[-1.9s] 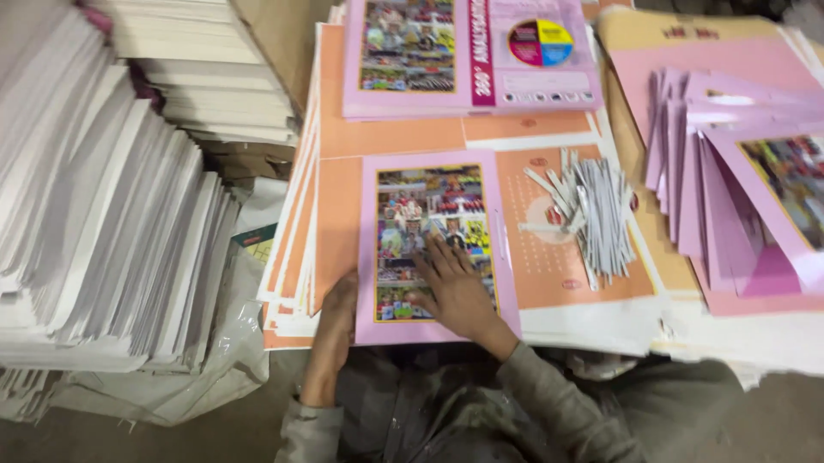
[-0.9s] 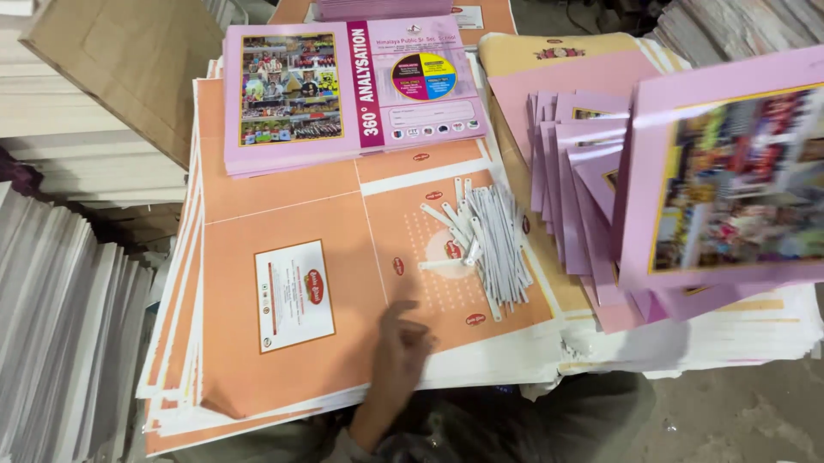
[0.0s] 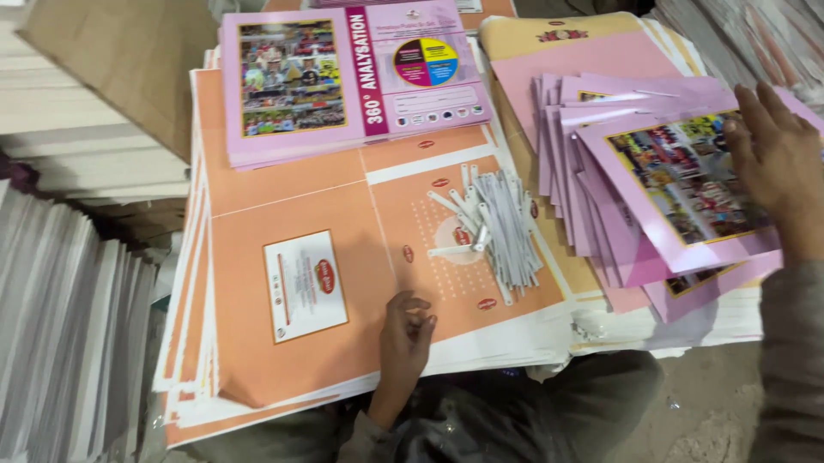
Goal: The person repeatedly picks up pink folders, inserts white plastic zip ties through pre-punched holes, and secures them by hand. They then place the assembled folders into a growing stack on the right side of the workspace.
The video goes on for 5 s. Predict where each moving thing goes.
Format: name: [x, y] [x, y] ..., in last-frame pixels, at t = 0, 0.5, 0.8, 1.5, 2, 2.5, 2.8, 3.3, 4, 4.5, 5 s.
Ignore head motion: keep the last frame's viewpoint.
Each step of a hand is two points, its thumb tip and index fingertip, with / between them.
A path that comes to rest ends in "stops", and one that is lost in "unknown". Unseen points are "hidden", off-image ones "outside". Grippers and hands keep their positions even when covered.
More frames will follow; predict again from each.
pink folder with photo collage: [702, 180] [658, 187] stops
pink folder with photo collage: [358, 77] [358, 77] [358, 77] [325, 32] [374, 241] [333, 257] [314, 222] [307, 258] [326, 262] [311, 260] [314, 263]
left hand: [432, 316]/[413, 292] [435, 321]/[417, 300] [439, 324]/[424, 310] [441, 322]/[425, 303] [268, 345]/[243, 323] [251, 337]/[197, 304] [261, 320]/[237, 281] [399, 289]/[400, 252] [339, 192]/[311, 145] [258, 252]/[212, 186] [257, 255]/[214, 193]
right hand: [728, 124]/[741, 90] [426, 179]/[426, 145] [365, 155]/[369, 119] [378, 42]/[378, 41] [443, 261]/[454, 234] [430, 281]/[436, 238] [352, 324]/[326, 282] [345, 349]/[334, 332] [352, 357]/[364, 287] [459, 240]/[458, 218] [456, 219]/[445, 208]

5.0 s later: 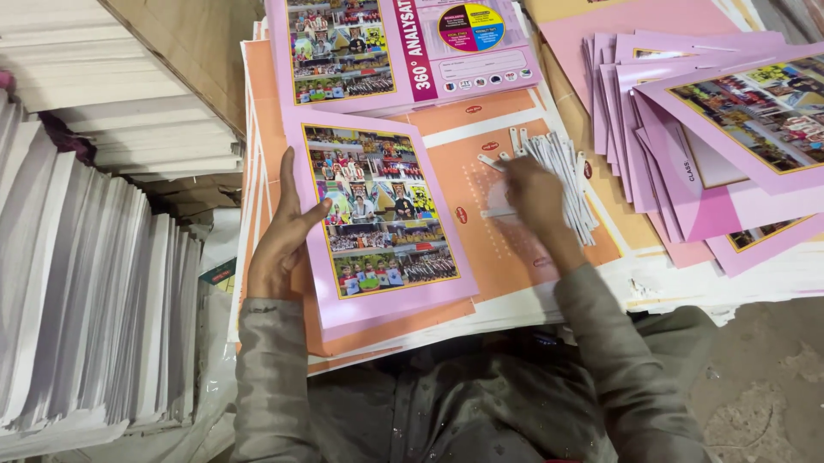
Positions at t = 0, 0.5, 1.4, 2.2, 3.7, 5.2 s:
pink folder with photo collage: [380, 216] [379, 210] [383, 208] [382, 206] [458, 209] [366, 241]
thin white plastic tie: hidden hidden [467, 219] [467, 187] [436, 175] [365, 222]
left hand: [333, 205]/[292, 148] [333, 205]/[294, 142] [334, 206]/[301, 143] [336, 202]/[299, 143] [435, 189]/[417, 149] [356, 206]/[334, 170]
right hand: [514, 173]/[504, 163] [444, 181]/[435, 178] [481, 237]/[470, 226] [453, 217]/[458, 208] [521, 253]/[503, 225] [564, 195]/[558, 184]

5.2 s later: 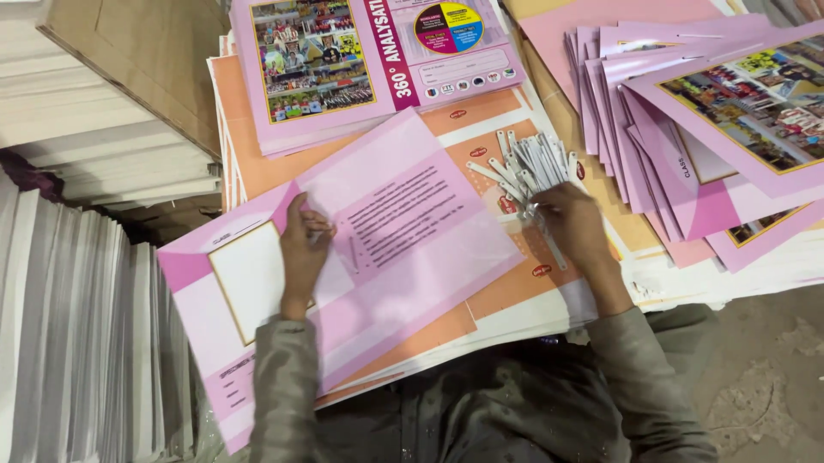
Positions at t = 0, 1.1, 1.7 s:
pink folder with photo collage: [345, 264] [401, 262] [404, 261]
thin white plastic tie: [342, 244] [392, 241] [399, 246]
flat white plastic strip with holes: [532, 210] [412, 226] [410, 238]
left hand: [332, 228]/[305, 193] [395, 217]/[371, 182] [395, 238]/[375, 212]
right hand: [545, 203]/[539, 193] [405, 213]/[399, 214] [404, 224]/[406, 212]

